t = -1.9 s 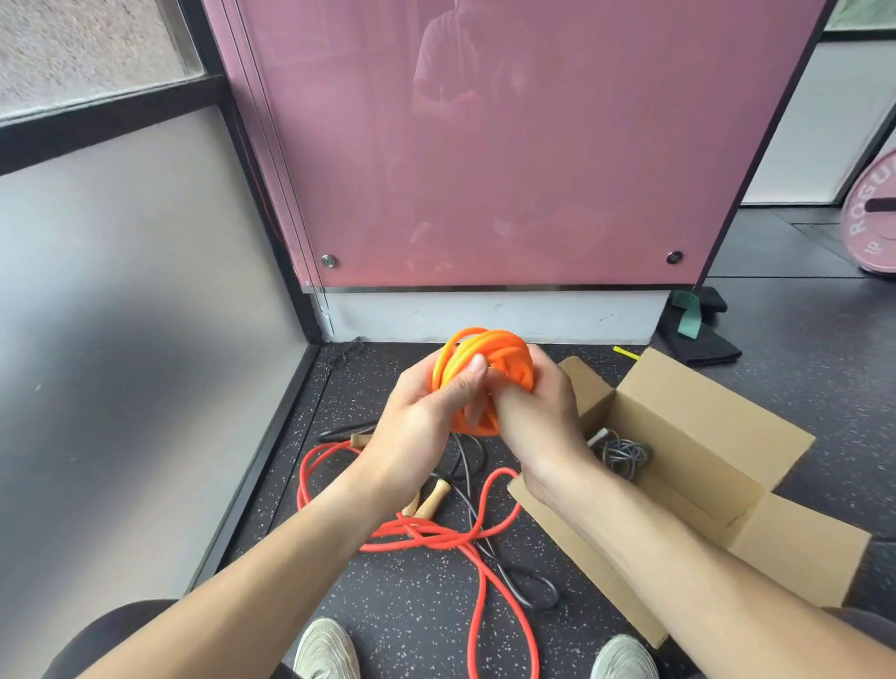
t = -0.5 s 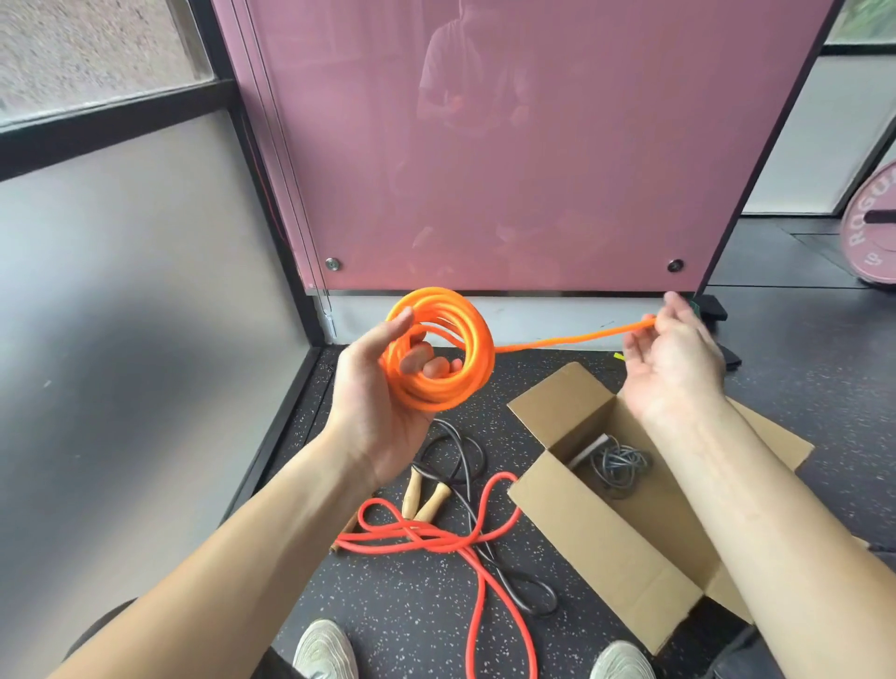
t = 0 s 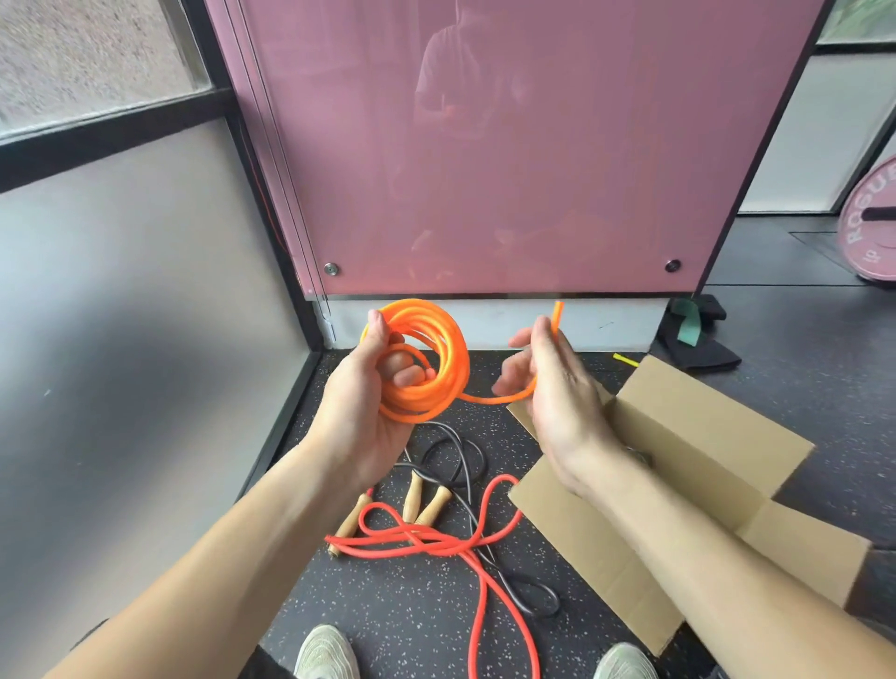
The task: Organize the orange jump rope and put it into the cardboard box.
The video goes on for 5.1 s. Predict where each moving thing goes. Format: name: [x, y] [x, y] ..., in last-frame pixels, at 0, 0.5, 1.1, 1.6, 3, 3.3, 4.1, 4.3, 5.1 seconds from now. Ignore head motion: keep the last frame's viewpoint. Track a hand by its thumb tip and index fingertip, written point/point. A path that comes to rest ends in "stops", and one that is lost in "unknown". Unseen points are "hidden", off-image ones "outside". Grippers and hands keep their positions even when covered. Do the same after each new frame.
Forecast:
orange jump rope: [427, 358] [412, 365] [468, 387] [474, 381] [424, 351] [420, 350] [430, 366] [430, 367] [417, 365]
left hand: [377, 310]/[395, 334] [398, 319]/[425, 358] [465, 361]/[460, 393] [447, 326]/[464, 358] [391, 302]/[415, 330] [378, 299]/[403, 327] [410, 308]/[421, 341] [463, 361]/[437, 346] [448, 375]/[425, 356]
right hand: [526, 322]/[504, 346] [455, 378]/[444, 358] [453, 379]/[442, 400] [483, 360]/[452, 372] [464, 378]/[466, 364] [490, 357]/[472, 341] [494, 347]/[486, 353] [481, 372]/[503, 379] [460, 393]/[480, 374]

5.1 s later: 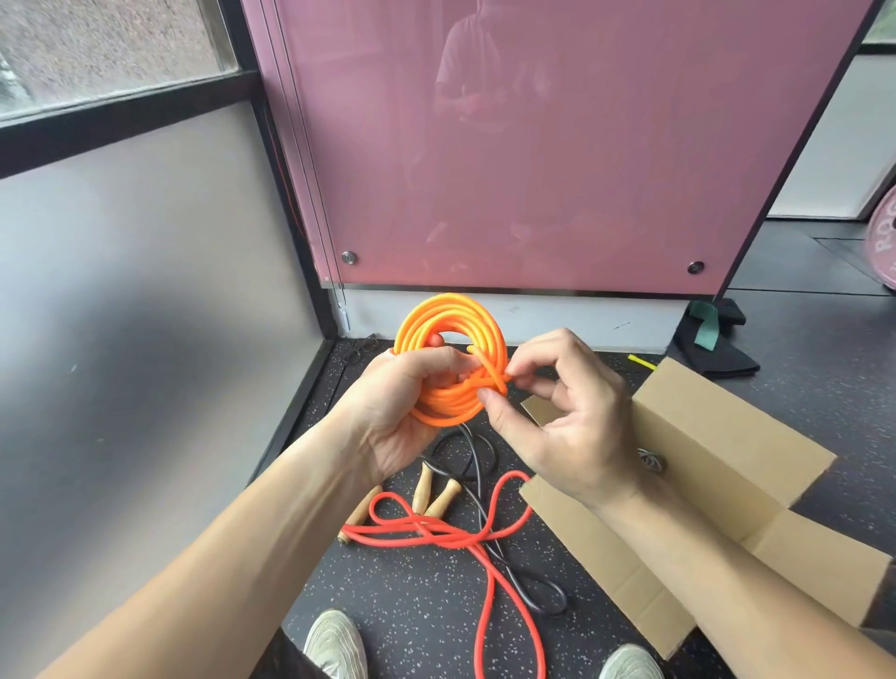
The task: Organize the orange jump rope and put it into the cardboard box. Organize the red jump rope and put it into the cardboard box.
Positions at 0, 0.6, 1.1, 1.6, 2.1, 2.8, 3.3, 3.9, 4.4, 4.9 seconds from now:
orange jump rope: [456, 357] [446, 344] [471, 371] [480, 390] [597, 405] [608, 476] [607, 492] stops
red jump rope with wooden handles: [448, 533] [448, 533] [448, 533] [448, 533] [448, 533] [448, 533] [448, 533] [448, 533] [458, 527] [441, 345]
left hand: [479, 368]/[457, 348] [468, 356]/[435, 331] [454, 354]/[466, 359] [465, 372]/[479, 390] [564, 407]/[543, 412] [602, 451]/[600, 455] [604, 491]/[596, 497] [514, 472]/[516, 477] [458, 527]/[446, 520] [434, 292]/[437, 305]
right hand: [490, 388]/[513, 369] [548, 342]/[545, 334] [499, 349]/[498, 323] [496, 395]/[496, 396] [620, 406]/[631, 413] [615, 482]/[618, 489] [601, 499]/[606, 501] [537, 428]/[532, 430] [467, 530]/[471, 519] [461, 282]/[474, 251]

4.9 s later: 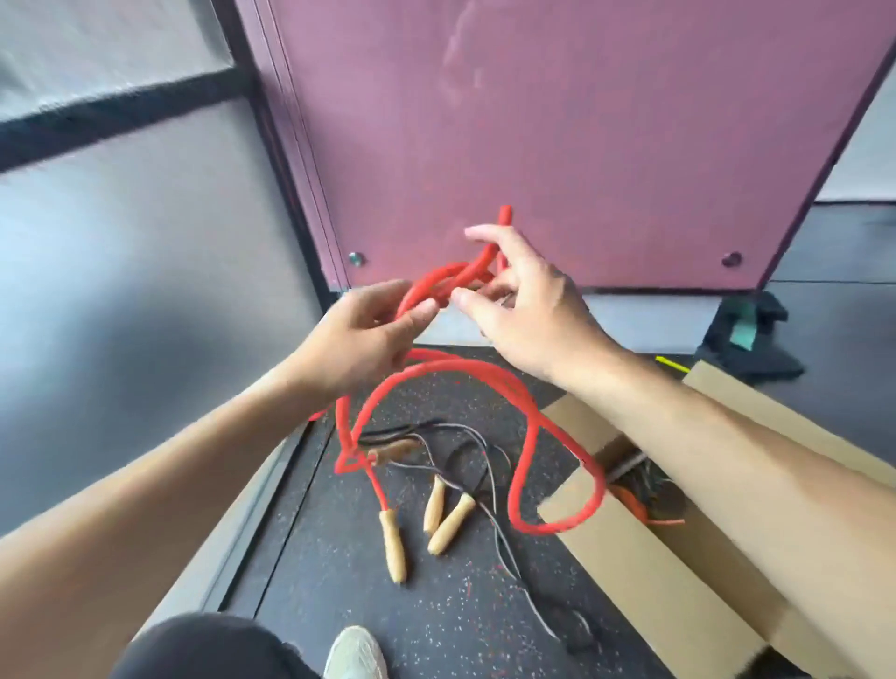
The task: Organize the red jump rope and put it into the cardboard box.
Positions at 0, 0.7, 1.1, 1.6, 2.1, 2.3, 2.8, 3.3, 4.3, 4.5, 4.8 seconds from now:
red jump rope with wooden handles: [441, 357] [401, 427] [446, 473] [457, 445] [444, 468] [438, 463] [464, 455] [521, 479] [502, 434] [518, 406] [518, 401]
left hand: [428, 300]/[433, 314] [373, 257]/[400, 251] [461, 326]/[479, 370] [353, 334]/[353, 354] [453, 362]/[431, 360] [422, 297]/[434, 303] [393, 286]/[415, 287] [471, 340]/[458, 329] [414, 291]/[421, 315] [559, 477]/[549, 447] [523, 399]/[540, 388]
right hand: [459, 287]/[473, 250] [393, 461]/[410, 461] [487, 316]/[470, 350] [576, 237]/[549, 269] [498, 277]/[473, 324] [522, 259]/[518, 316] [465, 379]/[505, 430] [475, 361]/[490, 373] [600, 216]/[605, 291] [680, 190]/[651, 263] [529, 284]/[533, 279]

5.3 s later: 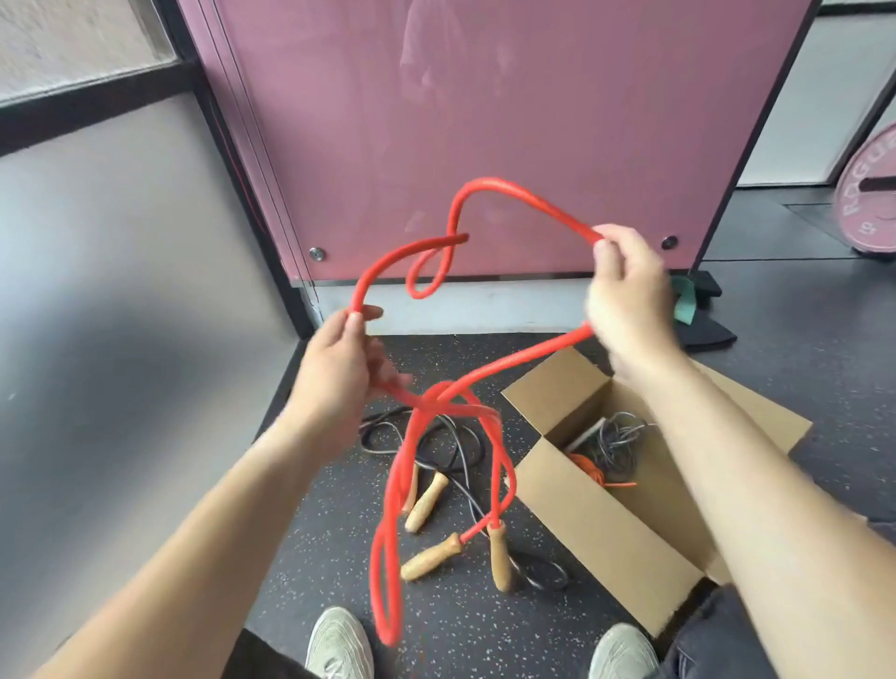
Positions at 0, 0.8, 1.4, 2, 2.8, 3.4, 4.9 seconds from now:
red jump rope with wooden handles: [448, 392] [386, 457] [471, 503] [503, 503] [465, 526] [454, 496] [434, 537]
left hand: [358, 315]/[385, 319] [314, 257]/[355, 264] [480, 410]/[465, 444] [460, 335]/[465, 409] [232, 237]/[263, 254] [505, 448]/[461, 469] [442, 350]/[445, 378]
right hand: [603, 246]/[583, 236] [380, 521]/[378, 455] [535, 222]/[506, 245] [446, 297]/[440, 327] [366, 446]/[393, 466] [481, 339]/[484, 340] [408, 347]/[441, 353]

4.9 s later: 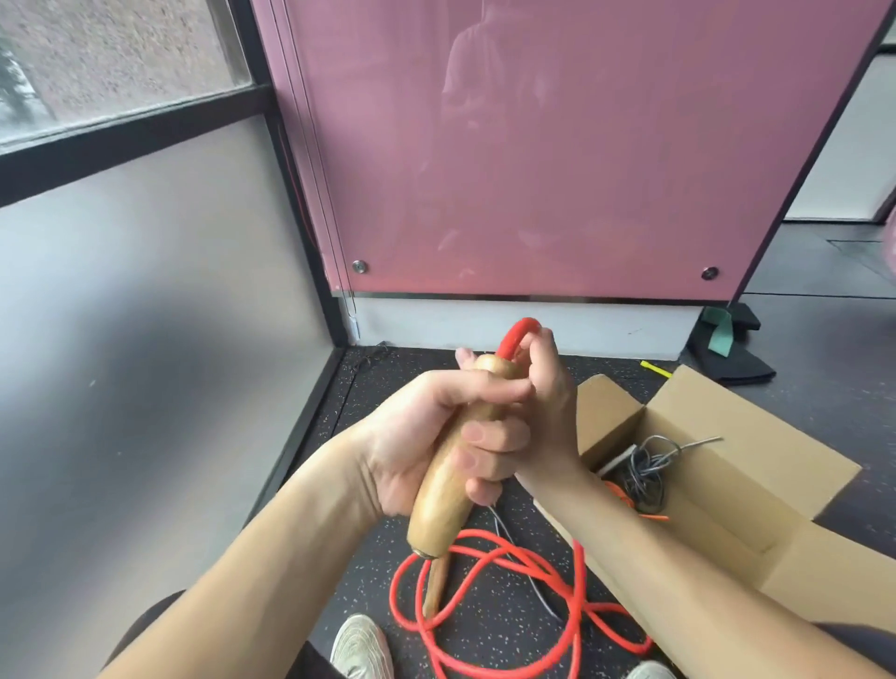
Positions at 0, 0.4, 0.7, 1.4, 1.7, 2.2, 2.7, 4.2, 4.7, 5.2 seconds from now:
red jump rope with wooden handles: [497, 546] [508, 548] [466, 537] [517, 539] [518, 543] [442, 445] [481, 453] [458, 450] [439, 406] [420, 383]
left hand: [525, 368]/[520, 394] [521, 341]/[517, 389] [299, 250]/[342, 275] [547, 393]/[524, 469] [546, 370]/[541, 390] [372, 258]/[357, 292] [529, 377]/[483, 464] unknown
right hand: [469, 362]/[500, 369] [526, 312]/[550, 372] [403, 405]/[419, 447] [540, 305]/[587, 366] [528, 310]/[529, 379] [409, 435]/[461, 472] [501, 348]/[546, 386] [545, 354]/[541, 350] [519, 395]/[537, 389] [473, 468]/[485, 455]

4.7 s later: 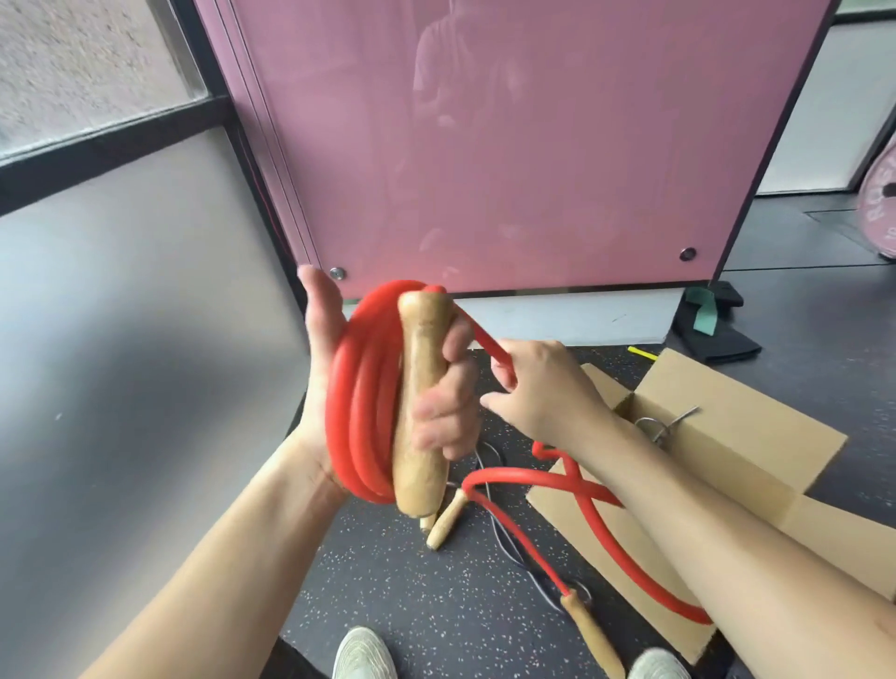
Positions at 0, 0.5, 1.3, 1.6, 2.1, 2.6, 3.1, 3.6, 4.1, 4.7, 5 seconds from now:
red jump rope with wooden handles: [413, 413] [386, 392] [393, 407] [428, 445] [415, 444] [381, 422] [373, 378] [367, 382] [453, 458] [310, 365] [378, 403]
right hand: [494, 394]/[511, 387] [452, 473]/[462, 459] [439, 477]/[434, 454] [476, 403]/[474, 380] [599, 313]/[615, 308] [476, 353]/[430, 409] [432, 411]/[438, 400] [631, 264]/[608, 300] [506, 347]/[497, 382] [424, 446]/[470, 458] [475, 379]/[508, 389]

